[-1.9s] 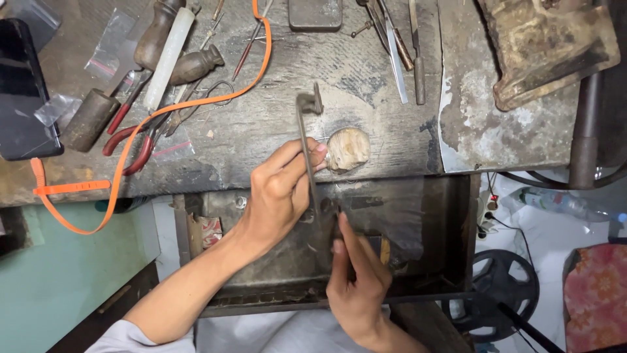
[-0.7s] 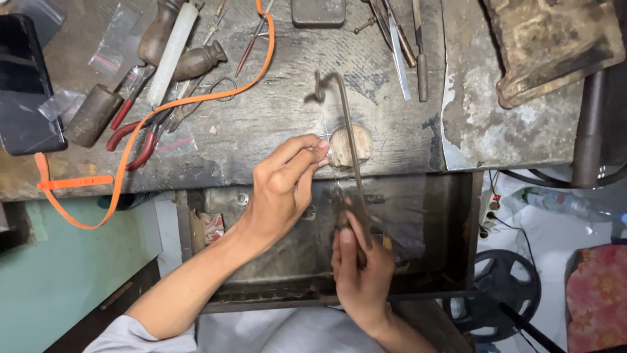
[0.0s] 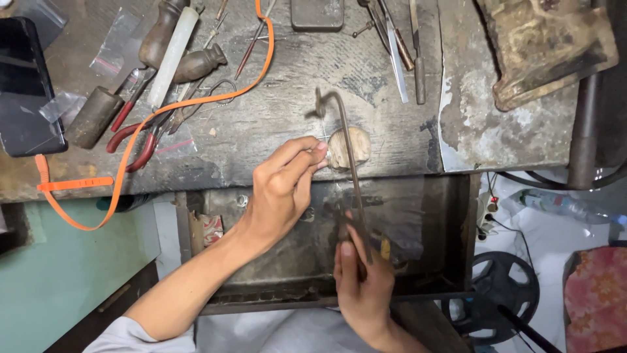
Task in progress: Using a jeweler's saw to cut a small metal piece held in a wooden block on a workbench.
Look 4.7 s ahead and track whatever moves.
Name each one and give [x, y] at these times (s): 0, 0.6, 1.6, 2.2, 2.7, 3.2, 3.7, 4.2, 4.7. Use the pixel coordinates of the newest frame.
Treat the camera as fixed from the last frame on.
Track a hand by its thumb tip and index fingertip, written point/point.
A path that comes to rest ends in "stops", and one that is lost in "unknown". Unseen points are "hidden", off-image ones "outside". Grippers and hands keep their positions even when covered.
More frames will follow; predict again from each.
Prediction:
jeweler's saw: [356, 183] [351, 178] [426, 183] [426, 182] [428, 180] [420, 178] [354, 167] [351, 165] [349, 162]
left hand: [318, 157]/[319, 161] [317, 157]/[319, 162] [320, 161]/[321, 151] [322, 161]/[321, 145] [323, 163]/[323, 152] [325, 163]/[324, 148] [319, 162]/[320, 157] stops
right hand: [350, 248]/[344, 226] [344, 243]/[341, 217] [375, 249]/[382, 220] [374, 248]/[381, 220] [374, 248]/[383, 220] [369, 248]/[377, 218] [346, 237]/[347, 215] [342, 234]/[345, 212] [342, 232]/[343, 210]

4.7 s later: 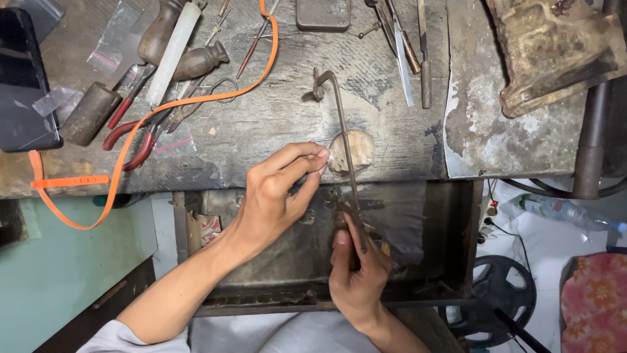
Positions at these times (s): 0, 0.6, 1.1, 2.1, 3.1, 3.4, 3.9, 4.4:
jeweler's saw: [352, 166] [355, 197] [348, 173] [343, 169] [356, 172] [353, 170] [355, 191] [355, 172]
right hand: [342, 236]/[344, 214] [351, 263]/[355, 241] [344, 243]/[345, 221] [339, 240]/[336, 218] [341, 246]/[344, 220] [341, 241]/[342, 216] [346, 258]/[350, 233] [347, 243]/[348, 219]

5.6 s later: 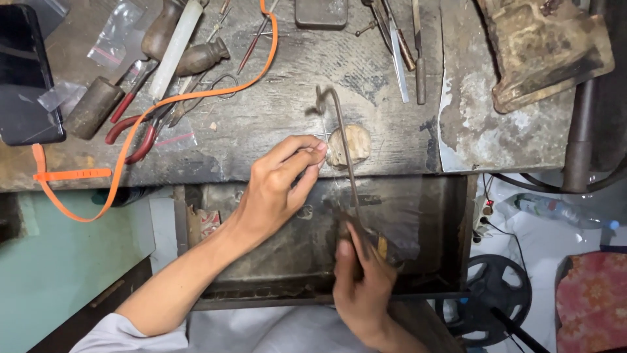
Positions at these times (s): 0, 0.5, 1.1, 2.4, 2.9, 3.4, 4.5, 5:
jeweler's saw: [352, 179] [350, 168] [350, 172] [346, 165] [356, 182] [413, 182] [411, 179] [409, 179]
left hand: [317, 162]/[320, 160] [318, 161]/[320, 158] [317, 162]/[321, 157] [319, 160]/[321, 155] [318, 160]/[320, 155] [324, 159]/[321, 146] [318, 157]/[316, 137] [321, 159]/[314, 137]
right hand: [344, 247]/[349, 225] [341, 240]/[344, 213] [343, 241]/[343, 219] [342, 234]/[343, 210] [347, 251]/[351, 225] [363, 250]/[371, 227] stops

